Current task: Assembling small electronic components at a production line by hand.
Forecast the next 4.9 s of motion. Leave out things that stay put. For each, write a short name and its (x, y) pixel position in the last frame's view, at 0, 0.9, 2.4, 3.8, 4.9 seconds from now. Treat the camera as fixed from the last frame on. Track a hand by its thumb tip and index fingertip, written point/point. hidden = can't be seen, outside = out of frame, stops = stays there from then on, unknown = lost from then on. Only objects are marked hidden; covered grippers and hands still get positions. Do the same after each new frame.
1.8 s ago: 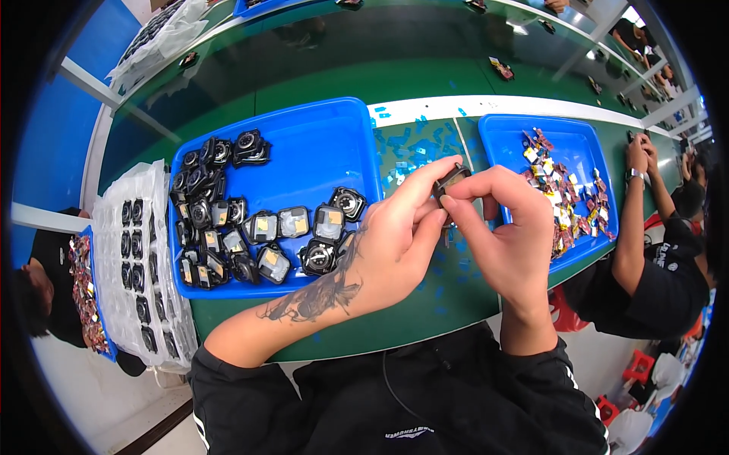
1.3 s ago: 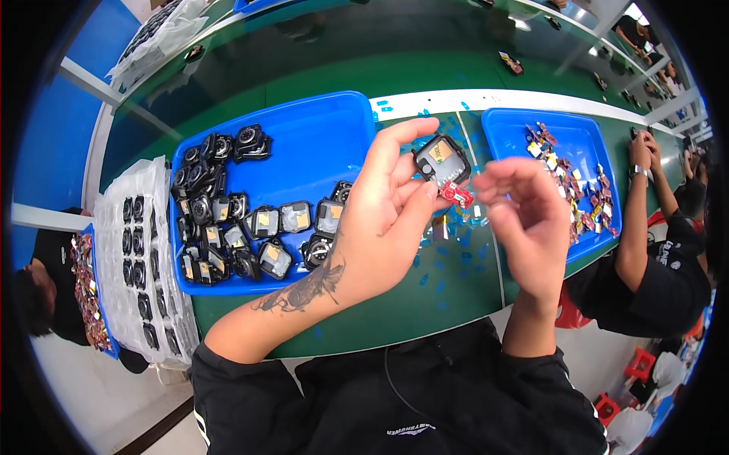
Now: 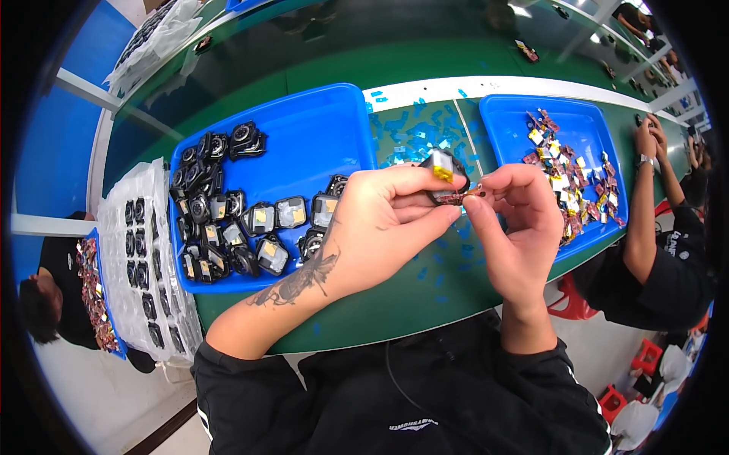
black square watch case: (447, 182) (441, 182) (452, 47) stops
red circuit board with battery: (458, 197) (432, 192) (448, 44) stops
black square watch case: (325, 210) (325, 210) (385, 142) (419, 154) (421, 158)
red circuit board with battery: hidden hidden (534, 127) (456, 196) (452, 183)
left hand: (448, 215)/(457, 188) (438, 202)/(446, 136) (384, 134)/(392, 122) (456, 208)/(453, 184) (450, 202)/(445, 195)
right hand: (466, 202)/(488, 180) (447, 194)/(465, 162) (534, 126)/(542, 125) (468, 182)/(462, 175) (464, 176)/(467, 170)

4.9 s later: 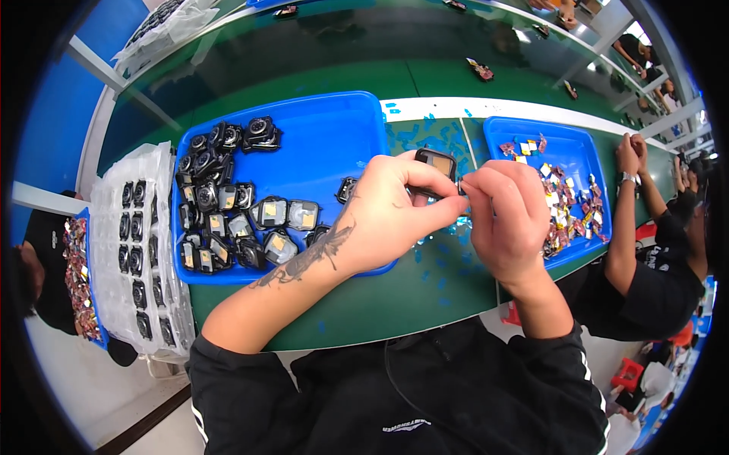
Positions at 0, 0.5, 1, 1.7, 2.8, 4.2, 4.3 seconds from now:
black square watch case: (434, 167) (330, 108) (371, 126) (457, 197) (466, 167) (458, 199) (458, 199)
red circuit board with battery: (460, 191) (328, 146) (430, 165) (482, 232) (468, 200) (483, 217) (485, 215)
left hand: (458, 207)/(452, 202) (430, 127)/(428, 126) (447, 163)/(439, 152) (469, 235)/(469, 229) (449, 199)/(455, 155) (447, 230)/(455, 216) (450, 231)/(455, 218)
right hand: (471, 185)/(476, 179) (472, 198)/(473, 184) (471, 210)/(479, 198) (484, 218)/(475, 194) (459, 192)/(462, 180) (484, 230)/(492, 216) (482, 230)/(491, 215)

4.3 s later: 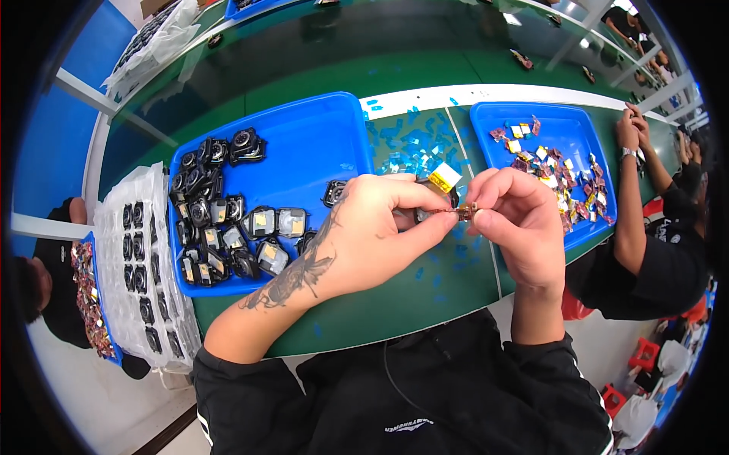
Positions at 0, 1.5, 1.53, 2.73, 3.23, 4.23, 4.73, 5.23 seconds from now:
black square watch case: (435, 196) (398, 63) (399, 63) (432, 55) stops
red circuit board with battery: (464, 212) (395, 57) (394, 58) (429, 51) stops
black square watch case: (335, 195) (335, 195) (335, 195) (411, 175) (418, 180) (415, 166) (426, 172) (433, 169)
red circuit board with battery: hidden hidden hidden (510, 138) (457, 196) (464, 197) (432, 192) (442, 193)
left hand: (440, 227)/(445, 212) (339, 197)/(339, 167) (341, 201)/(344, 170) (413, 161)/(426, 152) (458, 212)/(450, 201) (428, 180)/(436, 141) (426, 182)/(428, 149) (436, 192)/(439, 141)
right hand: (473, 224)/(481, 207) (409, 67)/(420, 54) (406, 70)/(420, 57) (514, 125)/(520, 119) (460, 187)/(467, 179) (479, 195)/(486, 182) (441, 192)/(445, 180) (447, 187)/(450, 171)

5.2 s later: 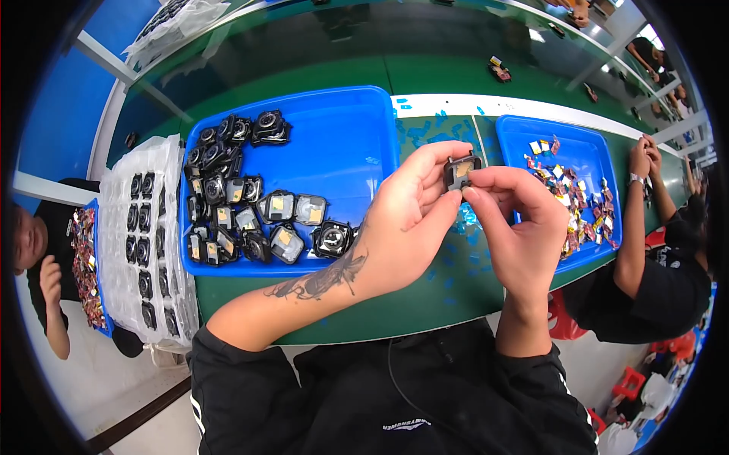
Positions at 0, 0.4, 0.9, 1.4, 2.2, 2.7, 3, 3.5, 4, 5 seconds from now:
black square watch case: (462, 173) (486, 170) (503, 175) (513, 173) (523, 179) (512, 196) (547, 175) (547, 175) (415, 53) (476, 45)
red circuit board with battery: (466, 198) (488, 205) (496, 214) (496, 197) (550, 210) (527, 203) (544, 190) (536, 180) (409, 51) (471, 43)
black square watch case: (310, 209) (310, 209) (310, 209) (310, 209) (310, 209) (310, 209) (310, 209) (310, 209) (310, 209) (414, 141)
left hand: (462, 196)/(469, 147) (458, 200)/(471, 149) (452, 203)/(466, 155) (452, 178)/(457, 140) (437, 206)/(461, 178) (458, 224)/(466, 208) (454, 213)/(477, 174) (457, 211)/(466, 149) (305, 205)/(306, 166) (413, 150)/(425, 110)
right hand: (471, 192)/(477, 178) (469, 192)/(475, 180) (466, 192)/(478, 191) (476, 212)/(492, 196) (476, 208)/(476, 205) (471, 217)/(486, 205) (471, 201)/(493, 196) (458, 201)/(482, 175) (415, 67)/(423, 58) (550, 162)/(554, 156)

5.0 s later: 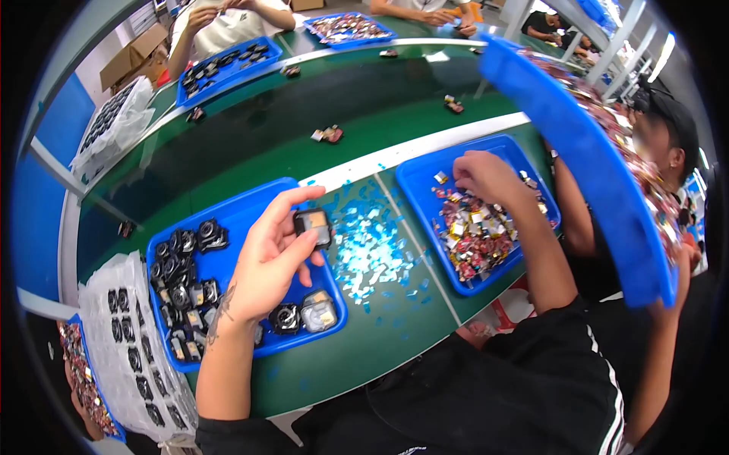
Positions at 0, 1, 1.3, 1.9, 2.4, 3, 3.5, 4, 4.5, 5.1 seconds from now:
black square watch case: (313, 227) (328, 236) (307, 234) (327, 229) (343, 228) (346, 233) (334, 234) (345, 250) (352, 246) (346, 246)
red circuit board with battery: hidden (338, 277) (320, 271) (323, 258) (340, 265) (349, 270) (344, 258) (362, 264) (359, 255) (350, 255)
left hand: (317, 233)/(320, 195) (362, 252)/(364, 240) (351, 238)/(358, 232) (346, 239)/(352, 204) (354, 251)/(350, 208) (358, 254)/(355, 212) (343, 242)/(341, 195) (363, 269)/(367, 253) (364, 272)/(375, 234) (354, 263)/(353, 203)
right hand: (460, 184)/(462, 178) (368, 234)/(370, 227) (381, 245)/(380, 240) (396, 234)/(400, 222) (362, 239)/(362, 228) (360, 241)/(364, 235) (376, 258)/(379, 239) (387, 259)/(389, 249) (377, 252)/(392, 224) (371, 245)/(383, 207)

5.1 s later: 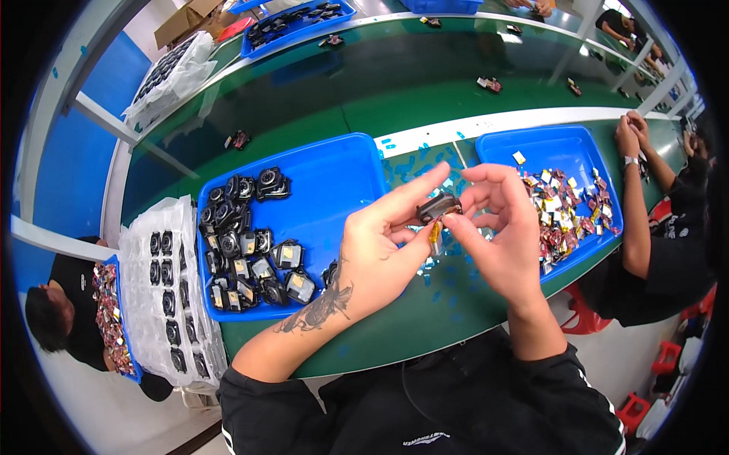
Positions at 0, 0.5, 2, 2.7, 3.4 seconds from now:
black square watch case: (440, 208) (414, 103) (435, 88) stops
red circuit board with battery: (443, 220) (407, 103) (427, 86) stops
black square watch case: hidden hidden (390, 206) (57, 343) (54, 287)
left hand: (430, 230)/(439, 165) (289, 192)/(275, 172) (410, 200)/(422, 195) unknown
right hand: (450, 214)/(470, 175) (415, 112)/(428, 98) (552, 170)/(558, 173) outside/(356, 20) (333, 8)/(340, 34)

